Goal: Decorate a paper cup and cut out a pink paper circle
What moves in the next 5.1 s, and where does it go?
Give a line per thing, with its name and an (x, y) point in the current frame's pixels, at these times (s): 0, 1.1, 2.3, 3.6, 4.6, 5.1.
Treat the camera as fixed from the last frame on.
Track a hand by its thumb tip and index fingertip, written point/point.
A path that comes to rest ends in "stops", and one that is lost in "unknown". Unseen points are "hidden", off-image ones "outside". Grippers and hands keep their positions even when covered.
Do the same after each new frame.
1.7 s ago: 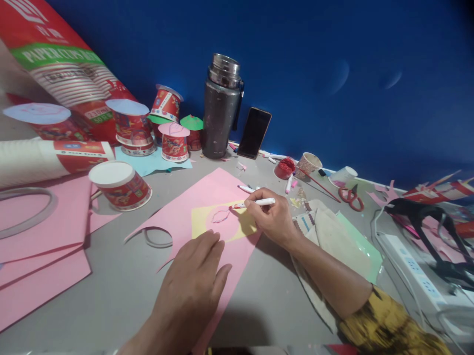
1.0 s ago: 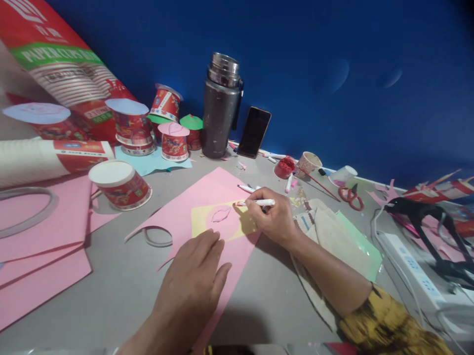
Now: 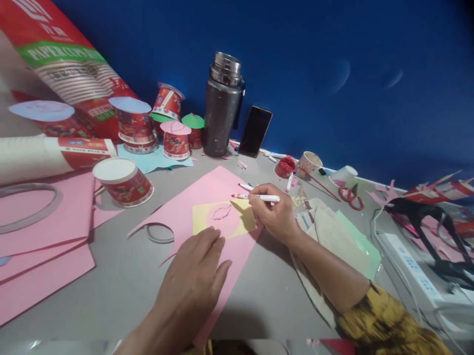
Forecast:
white marker with red tip: (258, 197) (245, 209) stops
right hand: (251, 197)/(251, 201) (238, 212)/(236, 214) stops

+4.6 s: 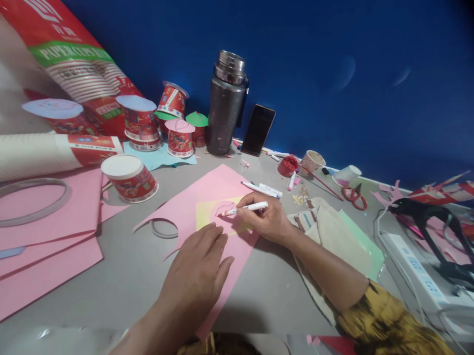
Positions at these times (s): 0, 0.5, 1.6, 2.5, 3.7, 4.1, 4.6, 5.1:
white marker with red tip: (247, 207) (246, 206) (242, 209) (364, 145) (318, 174) (314, 181) (302, 186) (303, 187)
right hand: (239, 211)/(238, 214) (238, 209)/(237, 211) (234, 210)/(234, 213) (373, 135)/(361, 142) (315, 175)/(315, 172) (313, 186)/(311, 182) (304, 180)/(304, 182) (272, 198)/(275, 201)

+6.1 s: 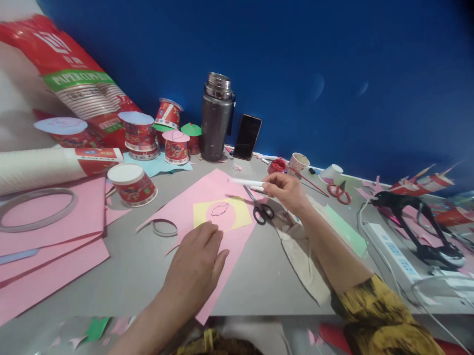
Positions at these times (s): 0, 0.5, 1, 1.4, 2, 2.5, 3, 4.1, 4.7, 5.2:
white marker with blue end: (252, 183) (242, 183) (237, 198) (235, 205) (234, 205) (234, 205) (233, 205) (249, 195) (242, 202) (247, 204)
right hand: (262, 185)/(264, 187) (257, 173)/(254, 178) (236, 190)/(233, 197) (224, 204)/(226, 209) (223, 205)/(225, 211) (223, 205)/(225, 211) (223, 205)/(225, 211) (241, 190)/(241, 198) (234, 200)/(235, 206) (239, 203)/(240, 207)

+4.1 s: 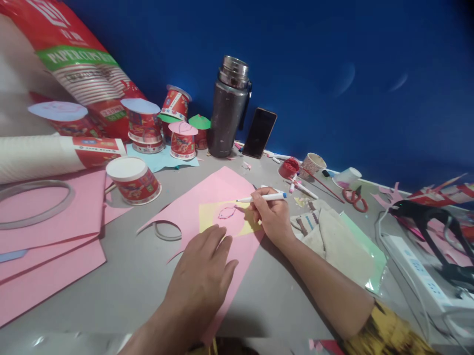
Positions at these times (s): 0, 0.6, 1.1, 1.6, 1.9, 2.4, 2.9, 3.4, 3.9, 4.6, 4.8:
white marker with blue end: (262, 198) (253, 206) (260, 208) (253, 216) (253, 219) (250, 221) (250, 221) (250, 221) (252, 220) (252, 218) (250, 221)
right hand: (253, 193)/(252, 200) (245, 203)/(245, 209) (251, 208)/(251, 211) (246, 217)/(245, 218) (246, 218)/(244, 219) (242, 222)/(236, 222) (241, 221)/(236, 219) (242, 222)/(238, 221) (242, 220)/(239, 218) (243, 218)/(241, 217) (239, 222)/(236, 220)

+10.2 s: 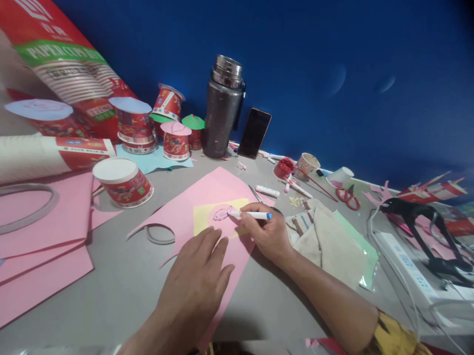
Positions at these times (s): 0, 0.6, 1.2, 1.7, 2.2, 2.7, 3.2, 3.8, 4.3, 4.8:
white marker with blue end: (250, 215) (250, 214) (243, 218) (254, 212) (252, 213) (258, 210) (259, 206) (264, 204) (259, 204) (271, 201)
pink paper circle with drawing: (223, 219) (223, 219) (223, 219) (223, 219) (223, 219) (224, 218) (223, 217) (225, 217) (231, 215) (240, 210)
left hand: (225, 259)/(228, 242) (225, 258)/(227, 242) (226, 259)/(227, 242) (226, 258)/(226, 242) (220, 247)/(213, 221) (222, 227)/(211, 223) (222, 229)/(214, 211) (218, 227)/(216, 217) (227, 226)/(228, 215) (245, 228)/(247, 211)
right hand: (241, 214)/(240, 217) (242, 214)/(239, 215) (235, 218)/(232, 219) (248, 211)/(245, 213) (246, 214)/(241, 211) (252, 210)/(246, 208) (256, 206)/(248, 205) (258, 204)/(251, 197) (253, 213)/(247, 198) (262, 205)/(260, 197)

